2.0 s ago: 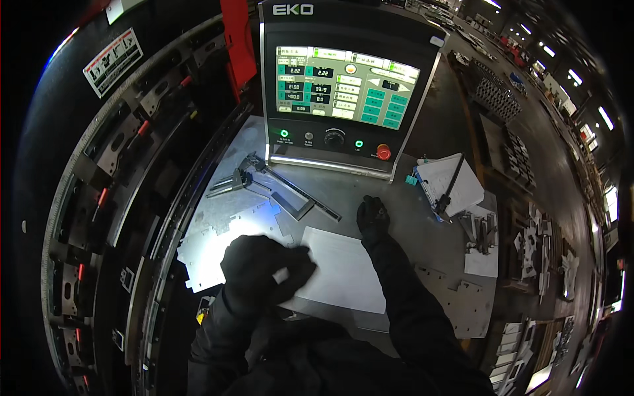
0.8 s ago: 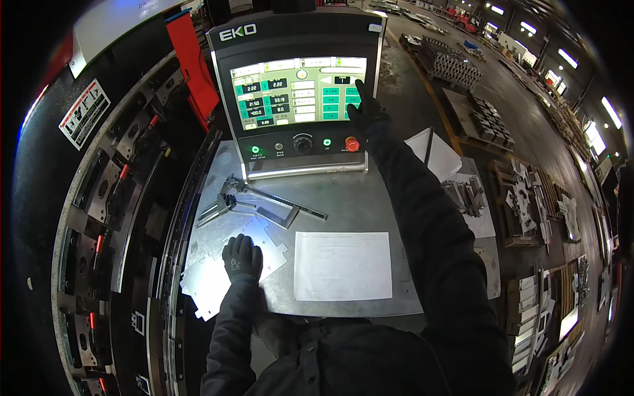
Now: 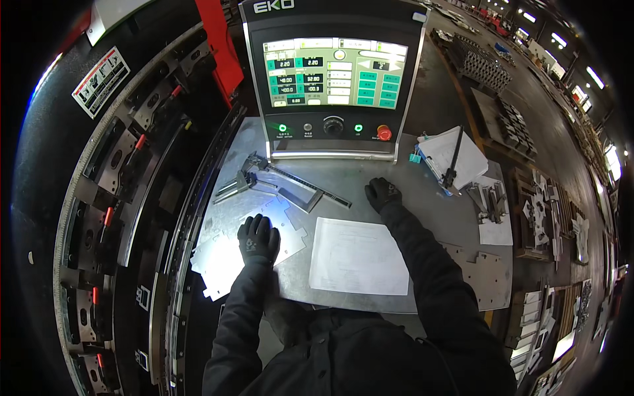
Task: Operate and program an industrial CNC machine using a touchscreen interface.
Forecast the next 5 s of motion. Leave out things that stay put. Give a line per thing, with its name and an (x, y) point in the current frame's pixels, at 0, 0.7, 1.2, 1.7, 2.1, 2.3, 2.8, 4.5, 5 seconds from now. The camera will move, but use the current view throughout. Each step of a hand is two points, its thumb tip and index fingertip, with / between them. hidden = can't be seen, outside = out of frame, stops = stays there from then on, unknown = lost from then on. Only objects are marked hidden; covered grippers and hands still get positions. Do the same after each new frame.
right hand: (367, 187)/(372, 186) (370, 183)/(375, 183) (370, 182)/(374, 181) (370, 182)/(375, 180) (351, 171)/(350, 156) (318, 135)/(317, 108) (315, 151)/(314, 128) unknown

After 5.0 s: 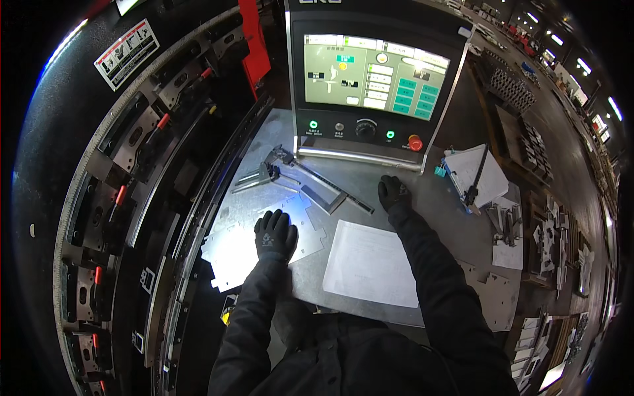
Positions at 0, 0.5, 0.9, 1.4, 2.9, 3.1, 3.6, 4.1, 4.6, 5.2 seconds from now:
right hand: (381, 182)/(382, 176) (386, 180)/(387, 174) (388, 178)/(389, 173) (382, 176)/(384, 172) (380, 178)/(378, 169) (380, 179)/(378, 170) (382, 184)/(381, 176) (332, 133)/(331, 107) (317, 123)/(317, 92) (361, 120)/(369, 89)

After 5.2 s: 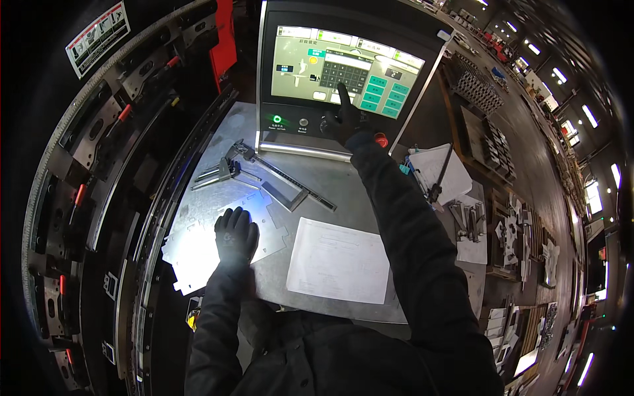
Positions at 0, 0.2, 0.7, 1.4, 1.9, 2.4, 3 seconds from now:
right hand: (329, 114)/(340, 83) (328, 105)/(341, 75) (326, 119)/(335, 90) (344, 121)/(355, 94) (344, 114)/(354, 87) (338, 149)/(339, 137) (345, 179)/(349, 178)

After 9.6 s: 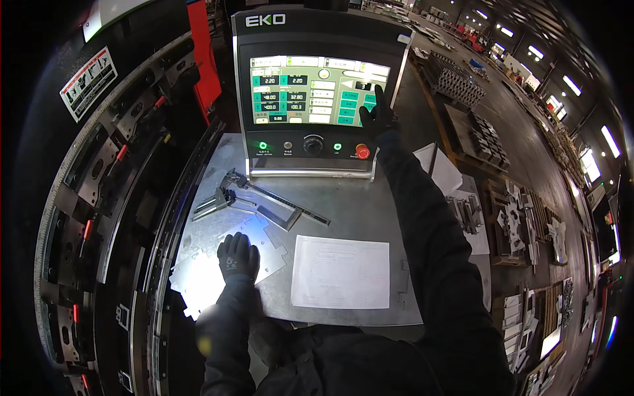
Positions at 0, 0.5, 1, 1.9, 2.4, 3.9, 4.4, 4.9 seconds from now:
right hand: (361, 107)/(376, 82) (348, 118)/(357, 93) (277, 149)/(274, 118) (287, 145)/(289, 116) (263, 137)/(265, 104) (291, 141)/(294, 109) (258, 133)/(262, 99) (291, 141)/(294, 110)

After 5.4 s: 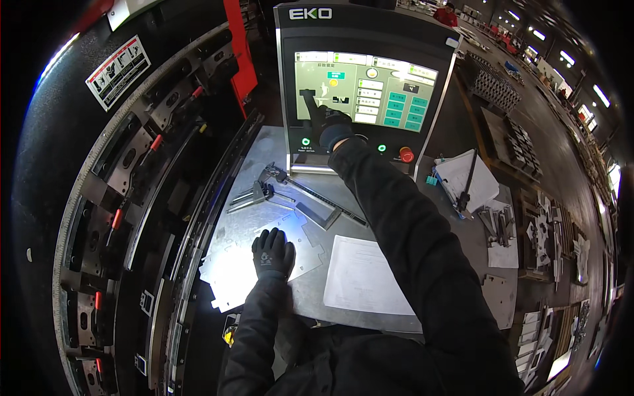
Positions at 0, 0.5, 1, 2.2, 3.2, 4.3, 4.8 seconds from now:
right hand: (302, 122)/(305, 88) (301, 122)/(305, 92) (318, 128)/(321, 97) (350, 124)/(361, 96) (362, 119)/(373, 90) (350, 134)/(355, 108) (368, 132)/(374, 105)

